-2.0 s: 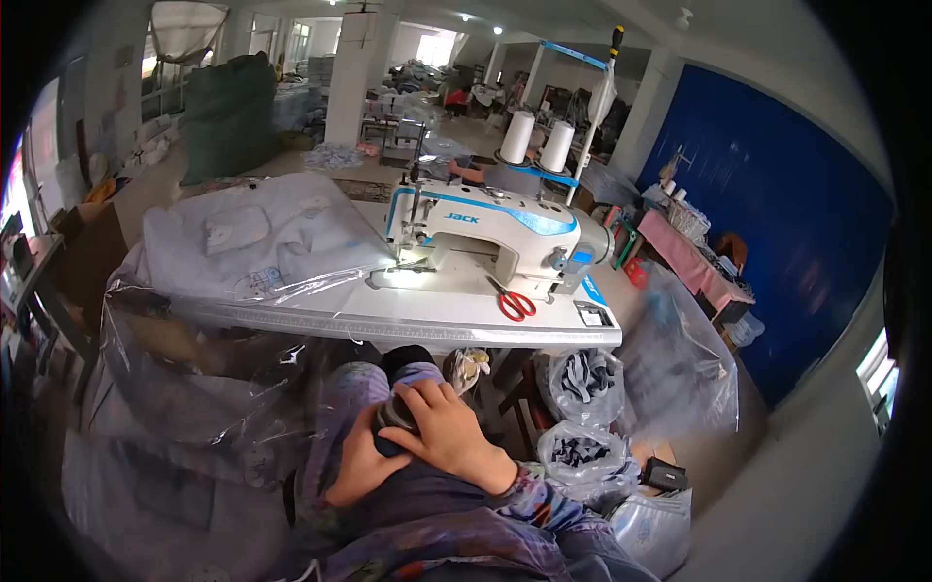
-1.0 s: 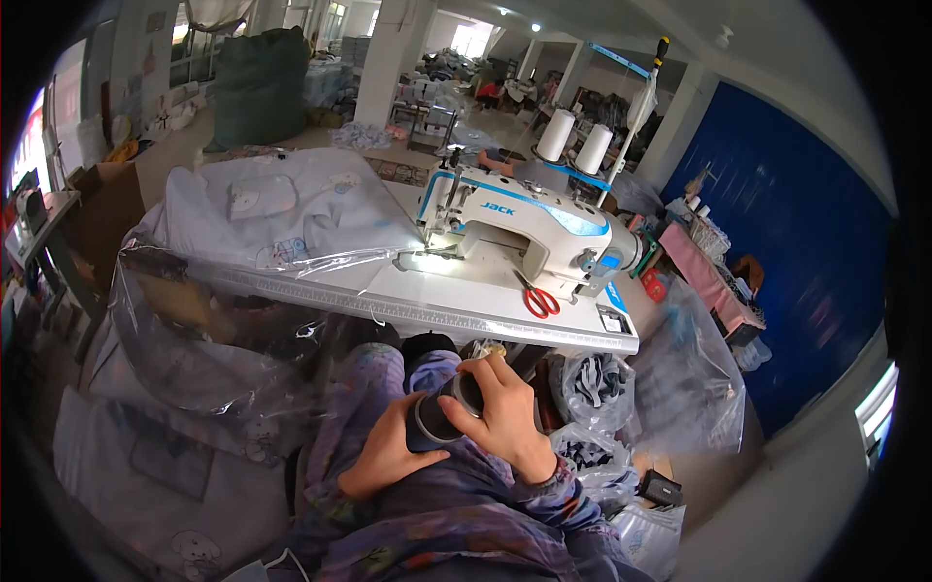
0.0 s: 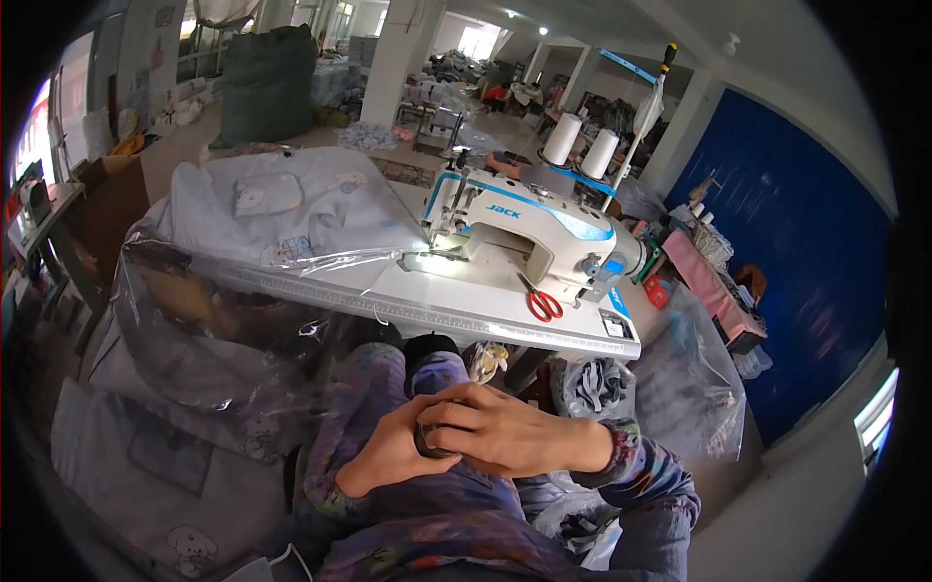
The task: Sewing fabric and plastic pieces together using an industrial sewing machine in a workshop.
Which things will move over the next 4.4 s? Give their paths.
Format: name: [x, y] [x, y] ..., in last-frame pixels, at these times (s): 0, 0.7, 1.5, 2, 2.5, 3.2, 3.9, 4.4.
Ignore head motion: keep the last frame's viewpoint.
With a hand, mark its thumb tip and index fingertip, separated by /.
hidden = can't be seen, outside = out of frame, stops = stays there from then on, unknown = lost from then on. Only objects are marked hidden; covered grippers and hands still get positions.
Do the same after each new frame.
dark blue thermos bottle: [422, 432] [440, 421] [450, 441] [502, 511] [505, 470] [510, 406] [534, 520] [525, 493]
round steel and black thermos lid: [440, 431] [456, 425] [552, 422] [633, 506] [650, 515] [671, 512] [649, 494] [623, 465]
left hand: [456, 459]/[449, 405] [465, 452]/[450, 408] [484, 497]/[467, 394] [540, 535]/[548, 473] [584, 529]/[591, 491] [602, 514]/[605, 509] [573, 502]/[585, 465] [549, 501]/[557, 435]
right hand: [463, 460]/[435, 431] [472, 452]/[461, 399] [614, 429]/[539, 368] [674, 521]/[643, 430] [676, 567]/[688, 448] [699, 539]/[703, 421] [698, 514]/[671, 422] [681, 500]/[638, 384]

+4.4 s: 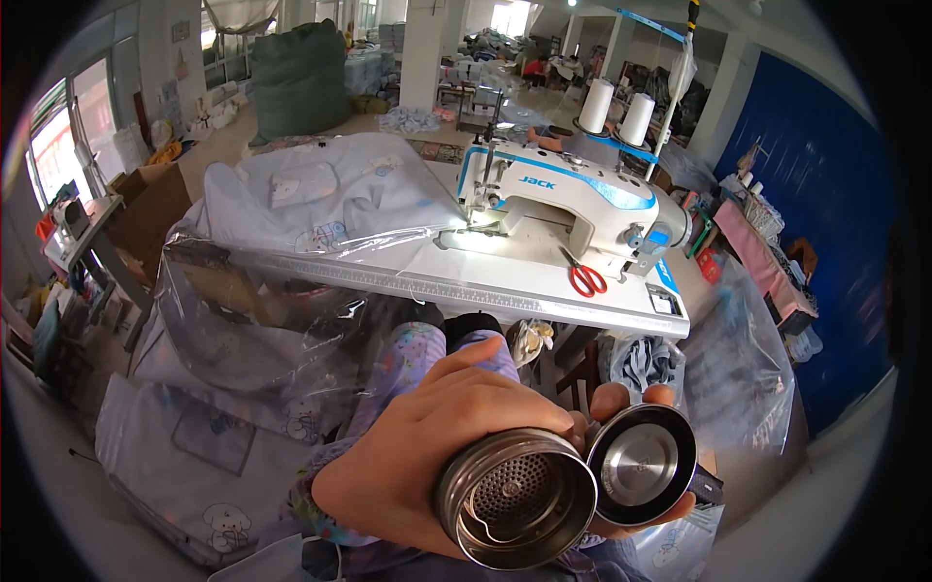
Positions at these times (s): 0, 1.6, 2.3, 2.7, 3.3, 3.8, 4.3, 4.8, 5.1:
dark blue thermos bottle: [510, 487] [510, 484] [521, 485] [525, 489] [529, 492] stops
left hand: [539, 499]/[551, 425] [527, 544]/[546, 419] [532, 540]/[556, 415] [524, 547]/[568, 420] stops
right hand: [701, 510]/[663, 369] [689, 491]/[624, 375] [697, 489]/[638, 372] [699, 488]/[641, 374] [701, 488]/[646, 373] [701, 488]/[643, 377] [703, 487]/[646, 375] stops

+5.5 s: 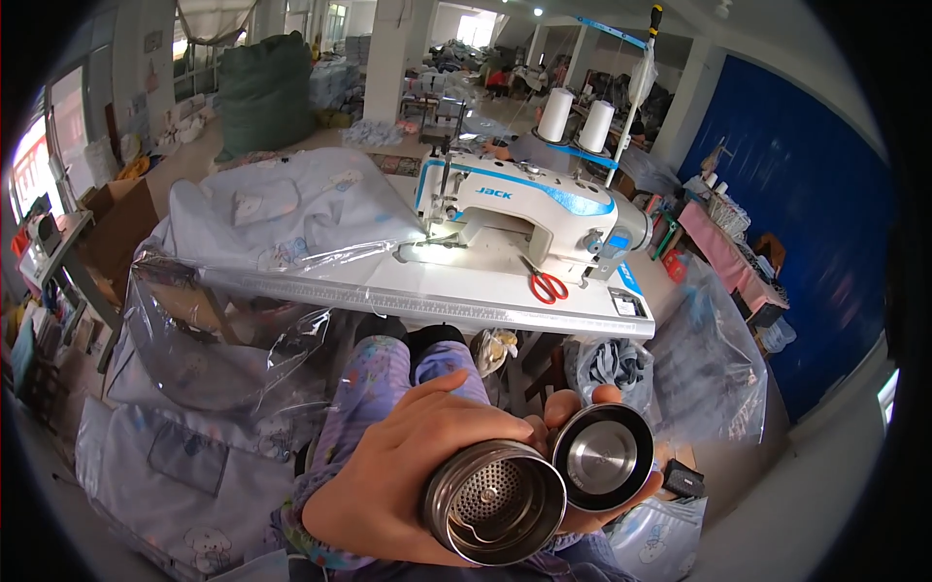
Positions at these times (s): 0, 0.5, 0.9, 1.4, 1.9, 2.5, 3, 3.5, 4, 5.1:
dark blue thermos bottle: [492, 498] [493, 499] [495, 500] [496, 503] [499, 506] [499, 508] [496, 513] [496, 525] [495, 528] [464, 469]
round steel and black thermos lid: [603, 457] [603, 457] [603, 457] [607, 458] [608, 460] [609, 460] [610, 462] [608, 469] [610, 474] [635, 487]
left hand: [495, 552]/[522, 426] [494, 556]/[520, 427] [497, 557]/[520, 427] [499, 558]/[520, 429] [510, 547]/[523, 432] [517, 536]/[520, 436] [517, 531]/[519, 436] [530, 519]/[520, 450] [540, 504]/[519, 452] [547, 506]/[524, 499]
right hand: [672, 481]/[604, 373] [674, 480]/[611, 373] [668, 478]/[605, 379] [675, 482]/[610, 375] [676, 479]/[610, 371] [673, 477]/[606, 369] [670, 482]/[605, 374] [666, 495]/[616, 391] [676, 493]/[614, 383] [700, 515]/[654, 401]

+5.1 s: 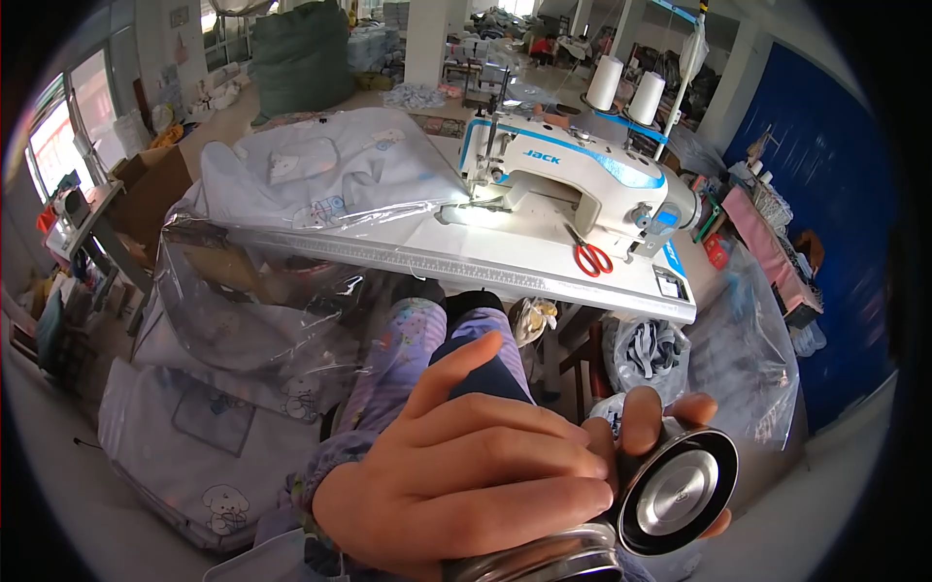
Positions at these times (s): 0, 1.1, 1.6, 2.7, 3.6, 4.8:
dark blue thermos bottle: [502, 458] [575, 394] [568, 387] [500, 464] stops
round steel and black thermos lid: [676, 490] [731, 527] [729, 532] [657, 418] stops
left hand: [589, 508]/[564, 497] [731, 527]/outside [723, 540]/[686, 574] [542, 524]/[535, 372] [537, 524]/[543, 381] [532, 525]/[550, 385]
right hand: [732, 527]/[710, 397] [742, 568]/[797, 400] outside/[807, 425] [734, 449]/[629, 324] [735, 453]/[630, 330] [735, 459]/[640, 326]

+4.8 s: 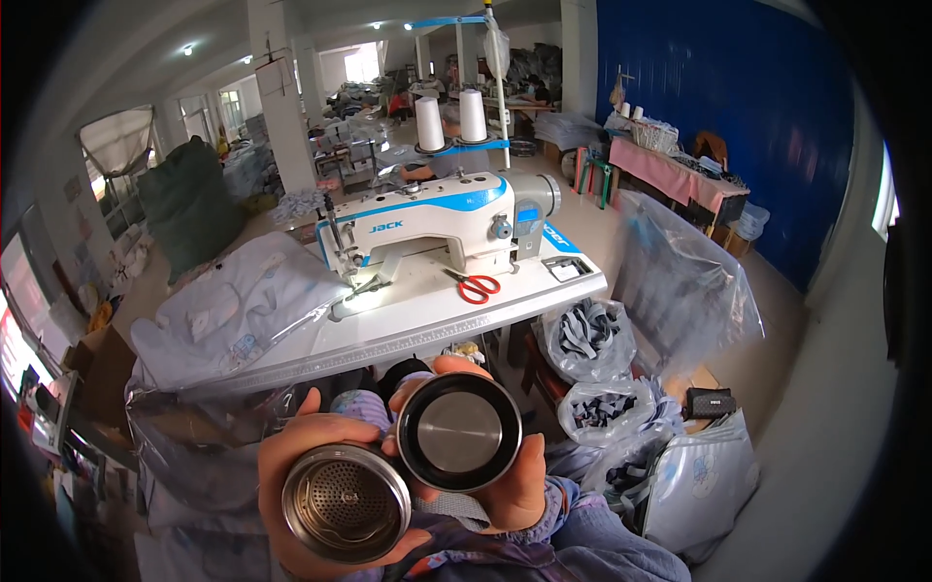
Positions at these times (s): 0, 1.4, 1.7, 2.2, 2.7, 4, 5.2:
dark blue thermos bottle: [345, 501] [344, 449] [311, 430] [294, 423] [295, 411] [342, 494] [276, 425]
round steel and black thermos lid: [459, 431] [556, 511] [589, 513] [579, 543] [552, 521] [497, 424] [492, 523]
left hand: [427, 542]/[344, 430] [404, 528]/[394, 526] [436, 531]/[409, 552] [442, 532]/[412, 580] [409, 519]/[385, 539] [373, 548]/[339, 423] [375, 523]/[354, 531]
right hand: [561, 432]/[428, 353] [631, 553]/[564, 378] [656, 569]/[603, 394] outside/[628, 442] outside/[582, 416] [594, 439]/[473, 338] outside/[502, 397]

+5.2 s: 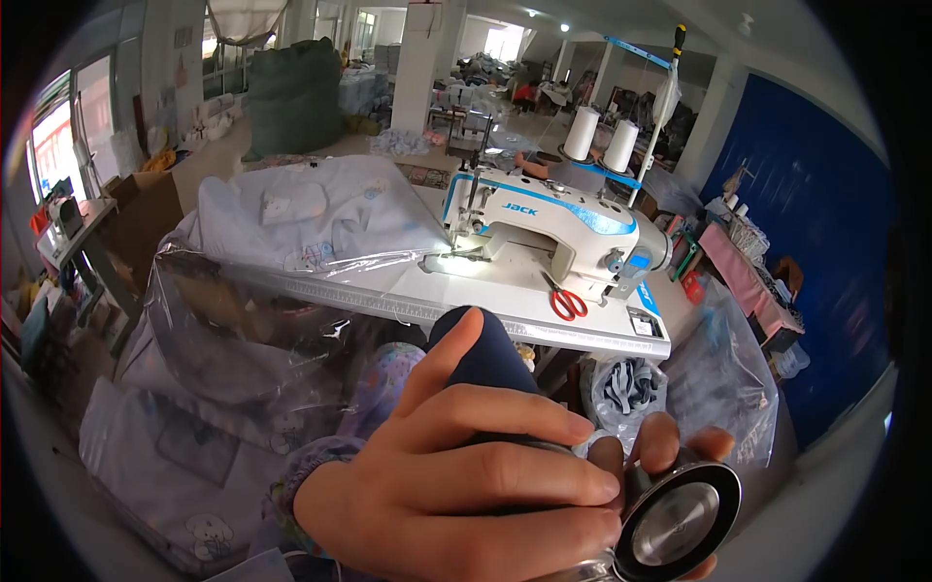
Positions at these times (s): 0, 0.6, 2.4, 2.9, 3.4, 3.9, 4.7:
dark blue thermos bottle: [491, 386] [541, 374] [457, 411] [446, 364] [440, 351] [446, 367] [509, 378]
round steel and black thermos lid: [676, 521] [714, 550] [478, 396] [454, 341] [451, 330] [468, 344] [540, 361]
left hand: [594, 514]/[584, 523] [633, 562]/outside [465, 441]/[486, 380] [458, 394]/[466, 340] [446, 376]/[462, 332] [445, 391]/[480, 361] [514, 402]/[530, 368]
right hand: outside/[744, 420] outside/[803, 467] [493, 420]/[453, 381] [444, 367]/[449, 324] [446, 352]/[455, 312] [478, 374]/[451, 326] [538, 383]/[542, 343]

